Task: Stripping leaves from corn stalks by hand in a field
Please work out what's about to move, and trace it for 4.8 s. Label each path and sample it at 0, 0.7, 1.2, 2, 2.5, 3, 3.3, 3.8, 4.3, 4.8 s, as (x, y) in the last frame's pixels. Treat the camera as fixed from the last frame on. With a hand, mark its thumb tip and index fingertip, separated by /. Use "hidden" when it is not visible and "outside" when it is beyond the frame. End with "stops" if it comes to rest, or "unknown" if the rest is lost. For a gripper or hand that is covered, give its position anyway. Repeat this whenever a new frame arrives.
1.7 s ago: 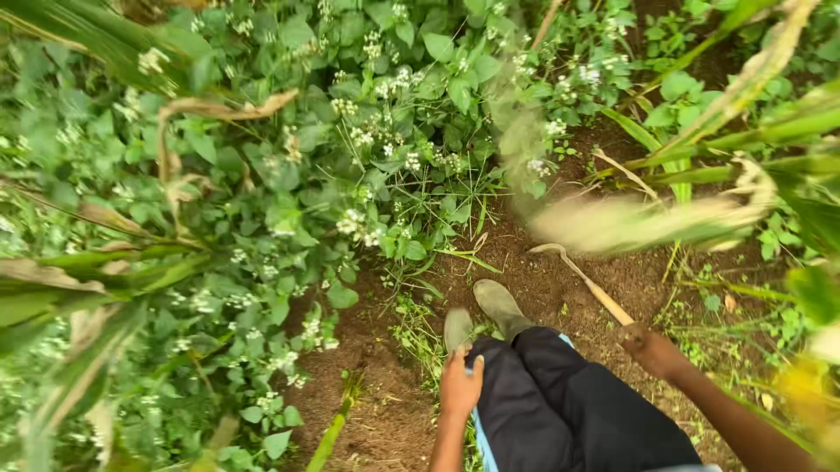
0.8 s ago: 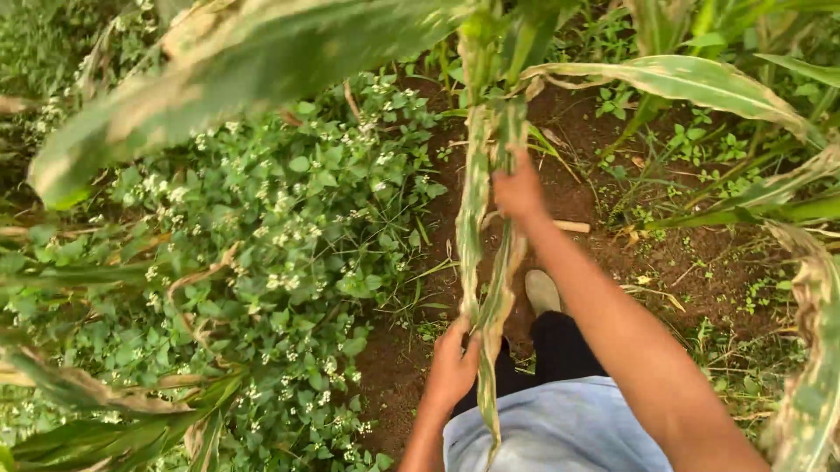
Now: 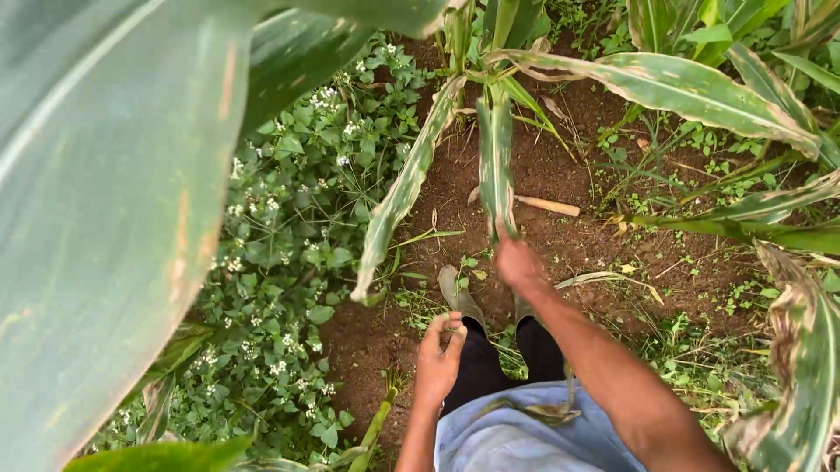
narrow blighted corn leaf: (496, 177) (449, 325) (439, 313) (412, 336) (368, 354) outside hidden hidden hidden hidden
narrow corn leaf with pale edges: (404, 186) (404, 186) (404, 186) (438, 270) (304, 291) (324, 469) outside outside outside outside
left hand: (461, 331)/(461, 317) (439, 347)/(452, 303) (411, 350)/(405, 337) (393, 364)/(385, 355) (372, 371)/(352, 361) (354, 411)/(335, 398) outside outside outside outside
right hand: (509, 256)/(501, 220) (457, 340)/(449, 338) (418, 184)/(428, 138) (461, 316)/(459, 306) (376, 291)/(361, 262) (361, 394)/(358, 396) outside outside outside outside

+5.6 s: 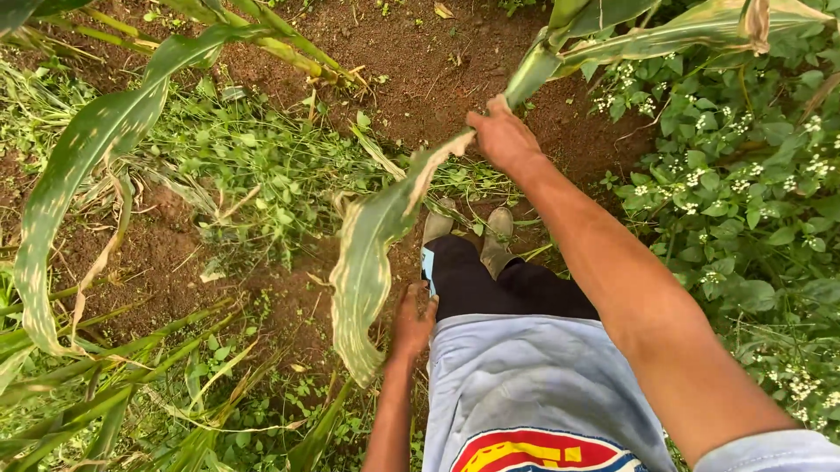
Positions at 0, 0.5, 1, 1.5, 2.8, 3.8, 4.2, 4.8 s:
wavy streaked corn leaf: (387, 216) (402, 227) (409, 226) (370, 245) (446, 149) hidden hidden hidden
corn leaf with dried brown tip: (696, 29) (696, 29) (696, 29) (696, 29) (696, 29) (681, 199) (611, 271) (521, 187)
left hand: (433, 300)/(427, 287) (454, 280)/(433, 255) (398, 255)/(415, 244) (392, 230)/(402, 229) (446, 139)/(447, 126) (451, 268)/(442, 246) (451, 272)/(444, 252) (449, 186)/(455, 161)
right hand: (491, 134)/(464, 128) (512, 155)/(495, 149) (526, 172)/(502, 165) (516, 243)/(510, 239) (471, 187)/(459, 158) (604, 130)/(604, 106) (562, 236)/(563, 229) (495, 192)/(493, 161)

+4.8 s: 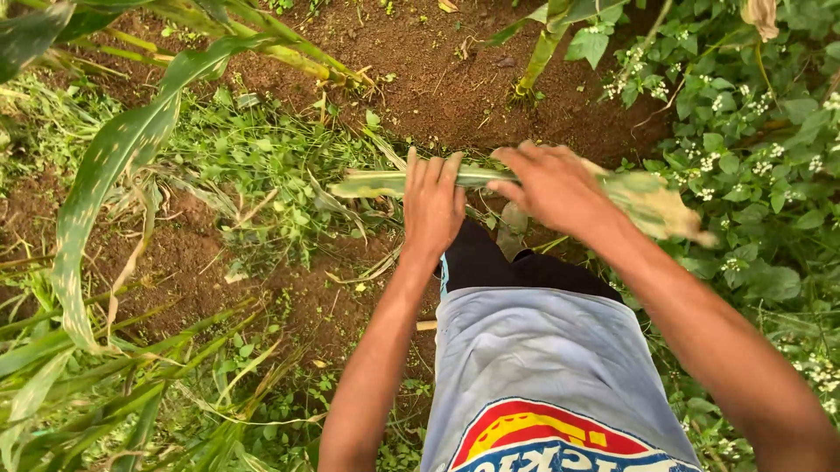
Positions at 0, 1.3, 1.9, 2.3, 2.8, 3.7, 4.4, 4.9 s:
corn leaf with dried brown tip: (525, 181) (313, 211) (238, 319) hidden hidden hidden hidden hidden
broad green corn leaf with tan patch: outside outside outside (325, 121) (449, 153) (437, 196) (362, 194) (346, 207)
left hand: (455, 183)/(460, 157) (375, 217)/(324, 188) (228, 335)/(201, 320) (326, 284)/(322, 268) (426, 210)/(377, 162) (397, 237)/(389, 229) (325, 219)/(311, 220) (320, 211)/(303, 190)
right hand: (498, 187)/(496, 156) (476, 155)/(479, 135) outside (353, 50)/(356, 52) (444, 149)/(440, 142) (466, 182)/(471, 179) (382, 195)/(367, 183) (351, 240)/(348, 227)

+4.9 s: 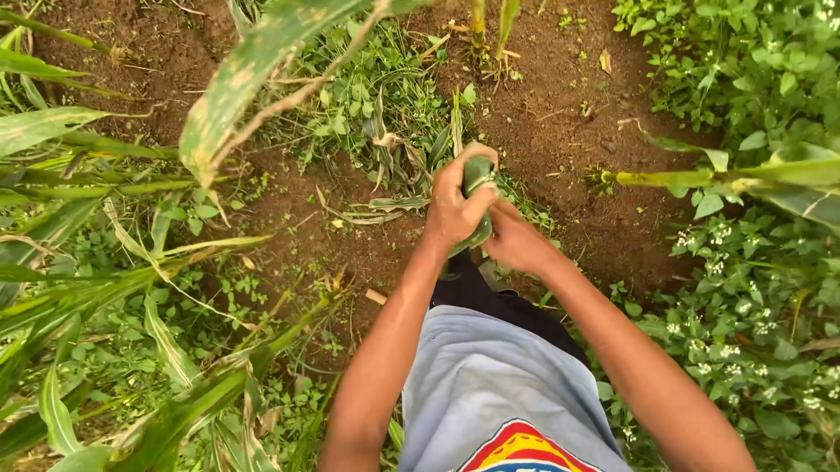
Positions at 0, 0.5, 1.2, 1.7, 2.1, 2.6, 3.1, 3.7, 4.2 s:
broad green corn leaf with tan patch: (476, 190) (322, 180) (316, 194) stops
yellow-speckled corn leaf: (256, 66) (256, 66) (354, 85) (356, 143) (399, 108) (371, 103) (379, 114) (384, 150) (384, 150)
wide corn leaf with tan streaks: hidden hidden hidden hidden hidden hidden outside (250, 48) (407, 87)
left hand: (493, 193)/(497, 166) (416, 181)/(392, 151) (380, 217)/(373, 209) (407, 203)/(396, 183) (391, 154)/(382, 127) (378, 107)/(376, 93) (433, 122)/(342, 83) (412, 196)/(396, 180) (417, 204)/(405, 191)
right hand: (477, 229)/(471, 211) (472, 43)/outside (450, 122)/(444, 123) (464, 166)/(464, 170) (438, 103)/(417, 96) (417, 144)/(377, 93) (434, 4)/outside outside (461, 12)/(435, 16)

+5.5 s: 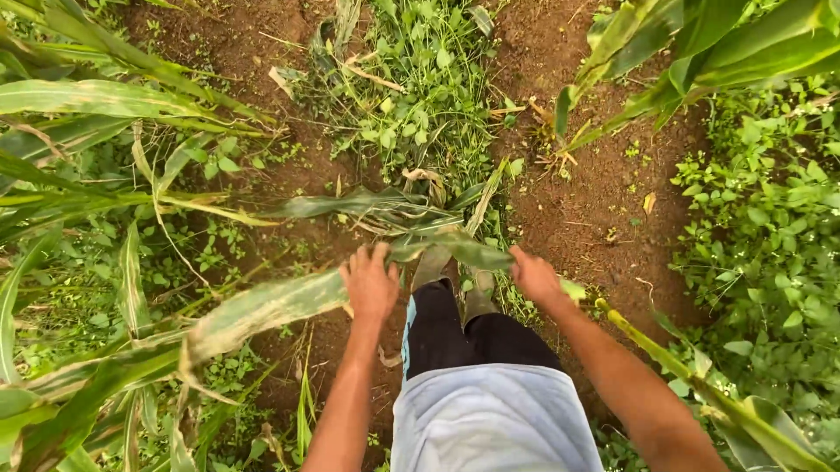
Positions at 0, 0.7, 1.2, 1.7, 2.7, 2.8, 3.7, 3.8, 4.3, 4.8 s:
wide corn leaf with tan streaks: (394, 256) (344, 180) (345, 218) (432, 189) (383, 195) (372, 188) (357, 177) stops
slender green corn leaf: hidden hidden hidden hidden hidden hidden (74, 49) (92, 65) (102, 186) (244, 184)
left hand: (394, 266)/(390, 253) (386, 185)/(356, 178) (318, 222)/(331, 228) (404, 254)/(374, 216) (353, 240)/(349, 237) (343, 230)/(339, 227) (280, 240)/(274, 239) (294, 234)/(289, 234) (330, 218)/(326, 219) (330, 219)/(329, 222)
right hand: (511, 271)/(505, 255) (432, 250)/(407, 206) (403, 289)/(391, 213) (437, 265)/(434, 256) (373, 218)/(363, 201) (353, 210)/(338, 190) outside outside (139, 182)/(96, 184) (276, 179)/(278, 180)

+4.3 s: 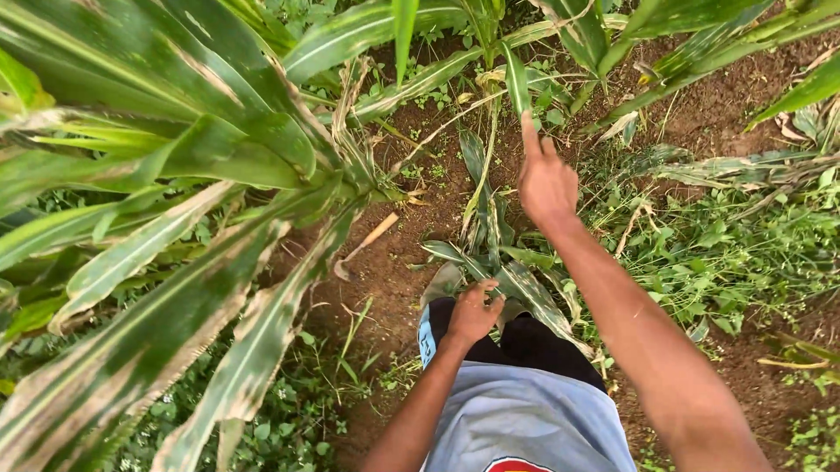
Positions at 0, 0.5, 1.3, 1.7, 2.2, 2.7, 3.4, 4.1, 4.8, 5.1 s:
slender green corn leaf: (518, 85) (516, 165) (523, 149) (545, 257) (581, 212) (573, 197) (536, 249) (489, 246) hidden hidden
thin dried corn leaf: hidden hidden (569, 14) (569, 14) (569, 14) (569, 14) (569, 14) (597, 101) (542, 113) (516, 266)
left hand: (501, 298)/(496, 286) (499, 300)/(493, 289) (516, 67)/(527, 14) (498, 75)/(507, 14) (585, 217)/(589, 202) (528, 190)/(550, 207) (558, 267)/(524, 226) (495, 293)/(491, 287) (504, 245)/(517, 248) (519, 220)/(533, 221)
right hand: (536, 163)/(529, 112) (530, 221)/(527, 212) (535, 200)/(536, 162) (543, 258)/(533, 238) (599, 227)/(590, 214) (622, 222)/(612, 214) (577, 46)/outside (577, 156)/(576, 144) (549, 248)/(536, 257) (533, 272)/(518, 266)

